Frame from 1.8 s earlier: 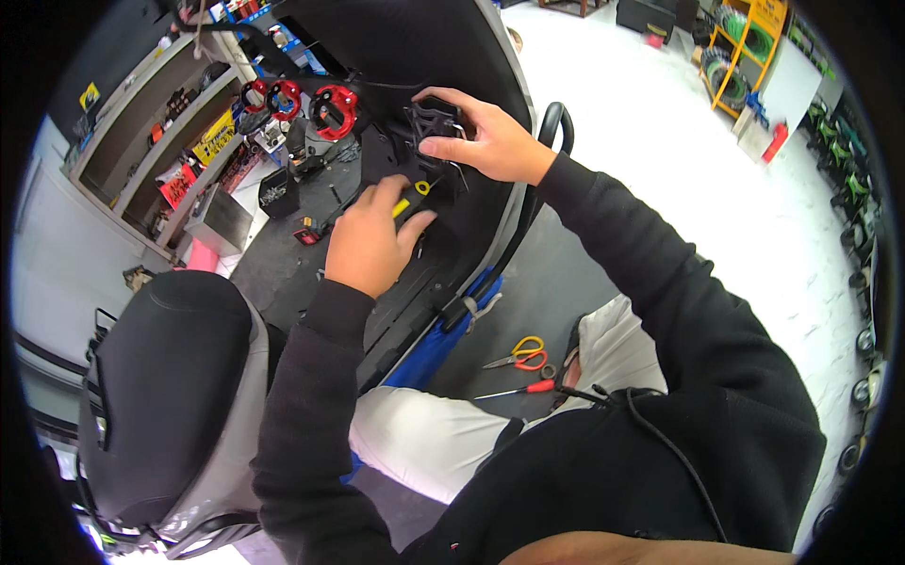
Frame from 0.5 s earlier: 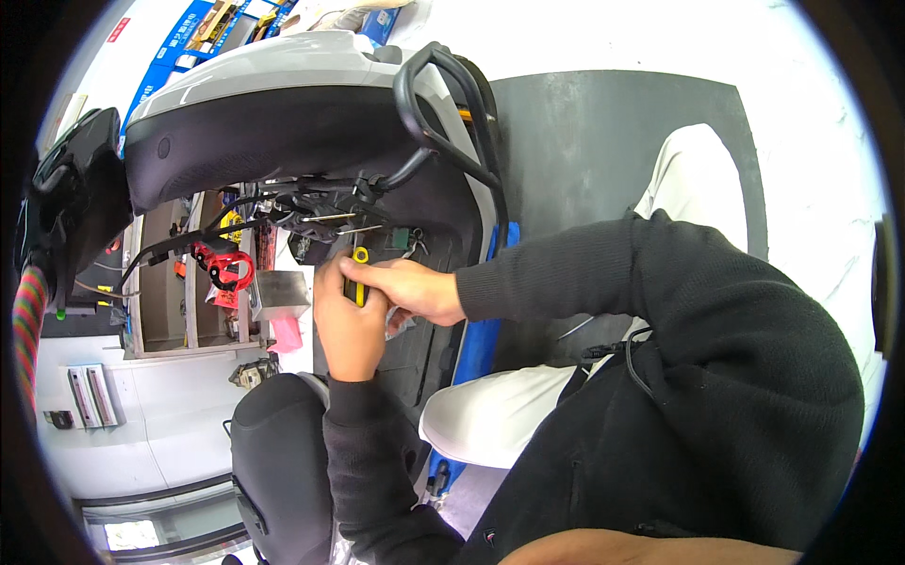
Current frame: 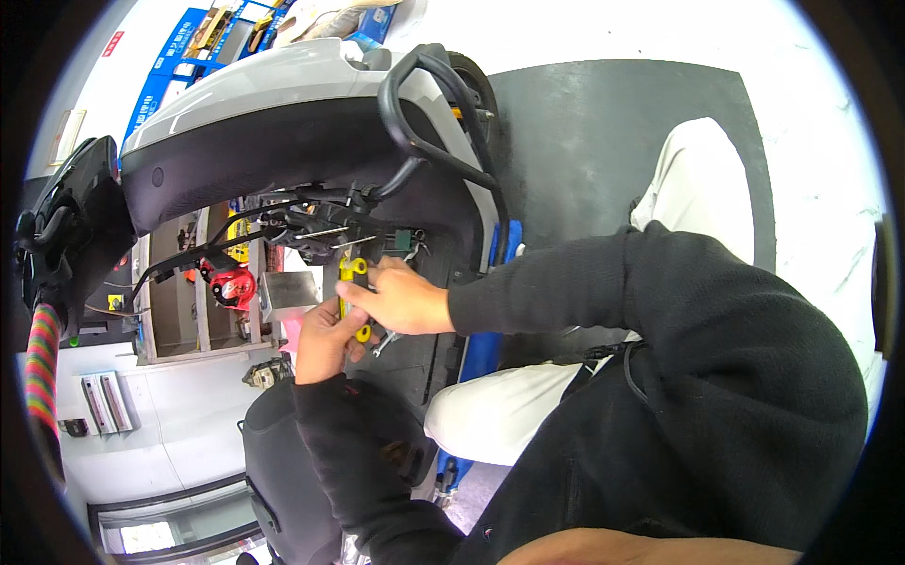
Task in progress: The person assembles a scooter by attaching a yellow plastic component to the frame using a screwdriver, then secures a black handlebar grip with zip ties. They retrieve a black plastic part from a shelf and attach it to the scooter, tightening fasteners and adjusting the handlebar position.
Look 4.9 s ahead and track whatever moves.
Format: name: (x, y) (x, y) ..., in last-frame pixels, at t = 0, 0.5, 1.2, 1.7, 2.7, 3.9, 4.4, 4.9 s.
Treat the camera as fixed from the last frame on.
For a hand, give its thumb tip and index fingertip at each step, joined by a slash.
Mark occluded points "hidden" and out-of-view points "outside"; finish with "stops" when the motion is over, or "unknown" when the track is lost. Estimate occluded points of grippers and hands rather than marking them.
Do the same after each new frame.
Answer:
yellow and black folding hex key set: (353, 299) (347, 297) (344, 293) (348, 272) (346, 300) (355, 262) (351, 296) (357, 272)
left hand: (361, 306)/(367, 306) (351, 297)/(359, 289) (341, 271)/(354, 267) (367, 278)/(348, 261) (345, 265)/(372, 268) (362, 269)/(340, 268) (349, 267)/(364, 275) (361, 261)/(371, 269)
right hand: (340, 288)/(368, 290) (337, 277)/(354, 314) (535, 295)/(537, 280) (585, 239)/(583, 218) (601, 238)/(596, 217) (591, 252)/(587, 231) (615, 234)/(613, 215) (422, 178)/(379, 154)

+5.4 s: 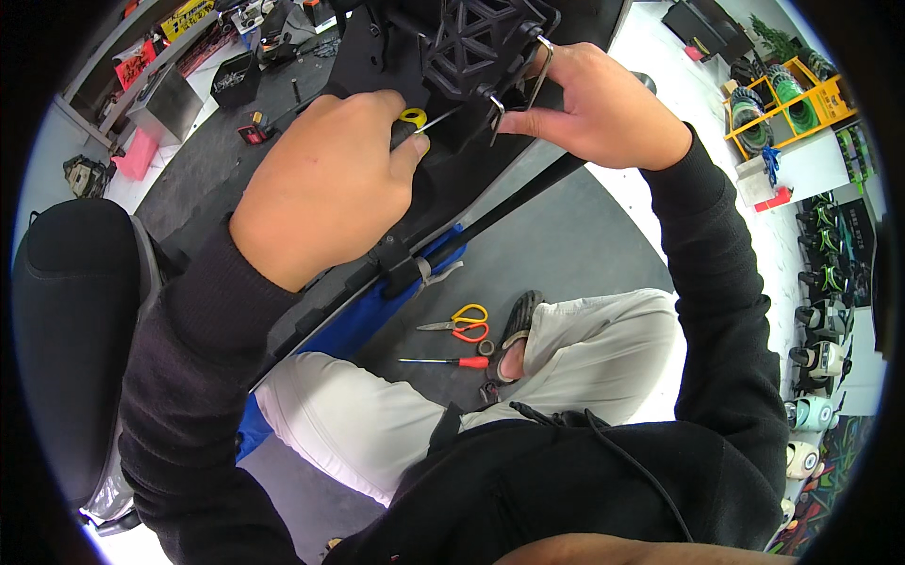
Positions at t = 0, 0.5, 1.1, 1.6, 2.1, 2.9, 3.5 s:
yellow and black folding hex key set: (406, 129) (408, 117) (392, 136) (138, 264) (226, 230) (222, 272) (222, 272)
left hand: (413, 137)/(388, 131) (391, 146)/(382, 116) (385, 146)/(372, 117) (165, 231)/(169, 223) (242, 244)/(216, 223) (412, 350)/(404, 317) (376, 384)/(369, 370)
right hand: (505, 127)/(501, 82) (503, 125)/(497, 80) (512, 122)/(501, 69) (503, 116)/(506, 75) (615, 194)/(614, 154) (495, 271)/(499, 254) (525, 246)/(533, 249)

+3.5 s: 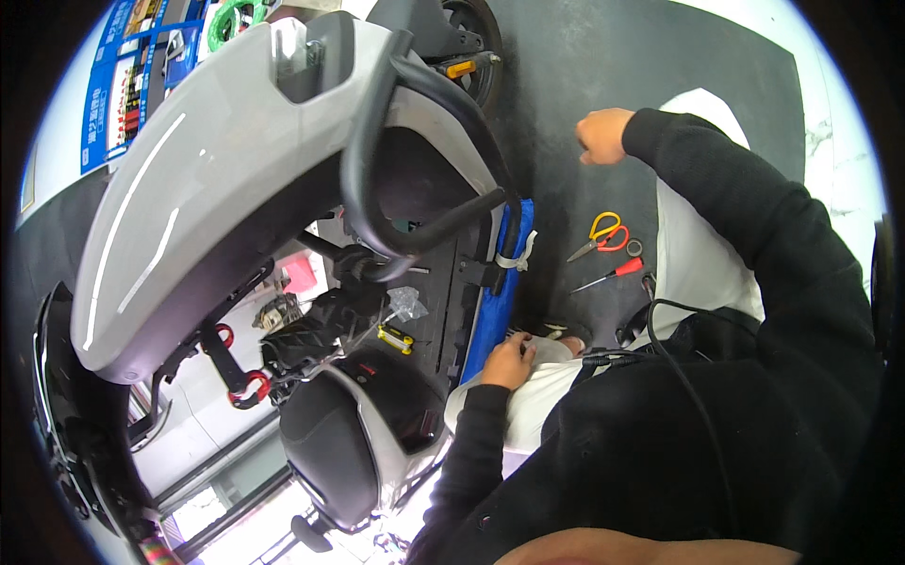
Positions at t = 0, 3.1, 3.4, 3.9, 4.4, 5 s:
left hand: (533, 347)/(527, 336) (48, 295)/(48, 311) (220, 182)/(231, 189) (203, 183)/(209, 187) (130, 203)/(128, 201) (127, 185)/(127, 182)

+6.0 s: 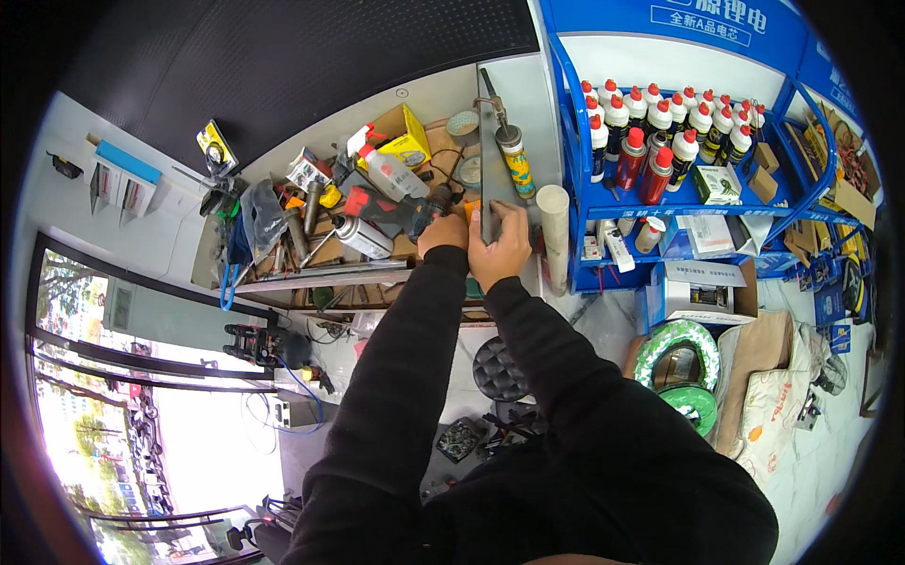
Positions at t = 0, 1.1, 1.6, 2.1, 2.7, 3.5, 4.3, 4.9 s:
flat rusty metal wrench: hidden (371, 521) outside outside outside outside outside outside
left hand: (462, 219)/(454, 230) (369, 530)/(376, 526) outside outside outside outside outside outside
right hand: (478, 212)/(494, 205) (489, 255)/(497, 232) outside outside outside outside outside outside

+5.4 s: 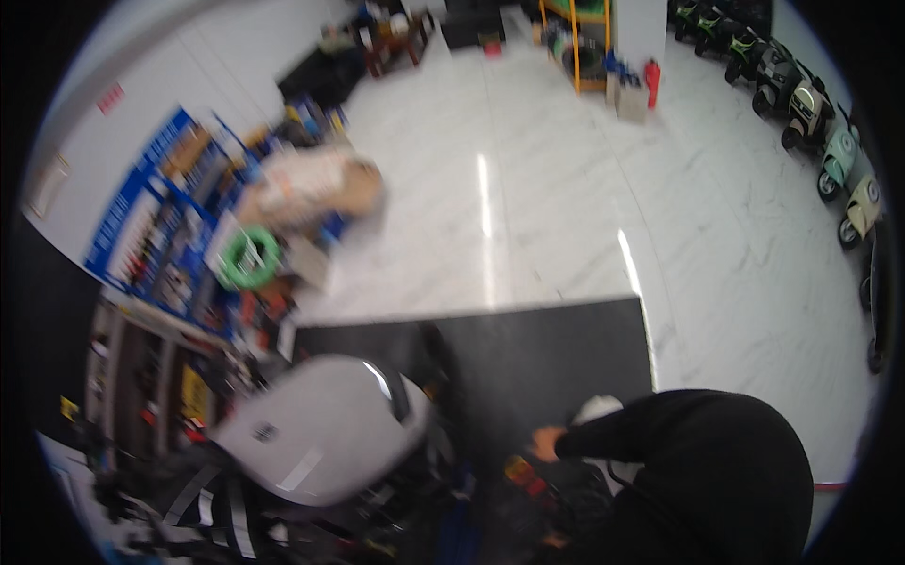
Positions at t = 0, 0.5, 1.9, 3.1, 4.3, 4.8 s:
flat rusty metal wrench: (501, 470) (519, 446) (464, 453) (392, 465) (393, 475) (393, 472)
left hand: (544, 522)/(527, 499) (567, 522)/(551, 506) (545, 468)/(535, 463) (453, 500)/(454, 498) (396, 490)/(359, 515) (395, 496)/(356, 510)
right hand: (526, 452)/(538, 447) (522, 449)/(530, 441) (476, 448)/(467, 448) (403, 461)/(393, 457) (407, 467)/(398, 467) (406, 464)/(398, 462)

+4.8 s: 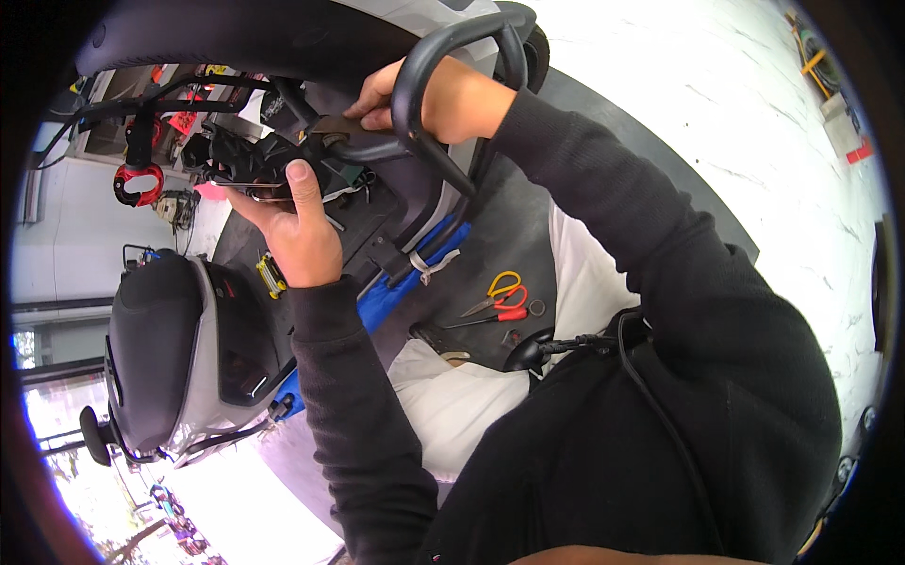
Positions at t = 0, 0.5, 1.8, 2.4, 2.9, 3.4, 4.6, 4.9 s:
left hand: (294, 160)/(227, 170) (288, 159)/(230, 168) (361, 178)/(301, 131) (362, 190)/(302, 133) (364, 195)/(310, 128) (365, 186)/(305, 128) (349, 199)/(296, 132) (351, 201)/(306, 124)
right hand: (368, 125)/(358, 115) (364, 121)/(356, 112) (367, 123)/(348, 112) (389, 132)/(362, 120) (395, 127)/(369, 113) (387, 122)/(373, 113) (375, 133)/(368, 121) (382, 134)/(382, 121)

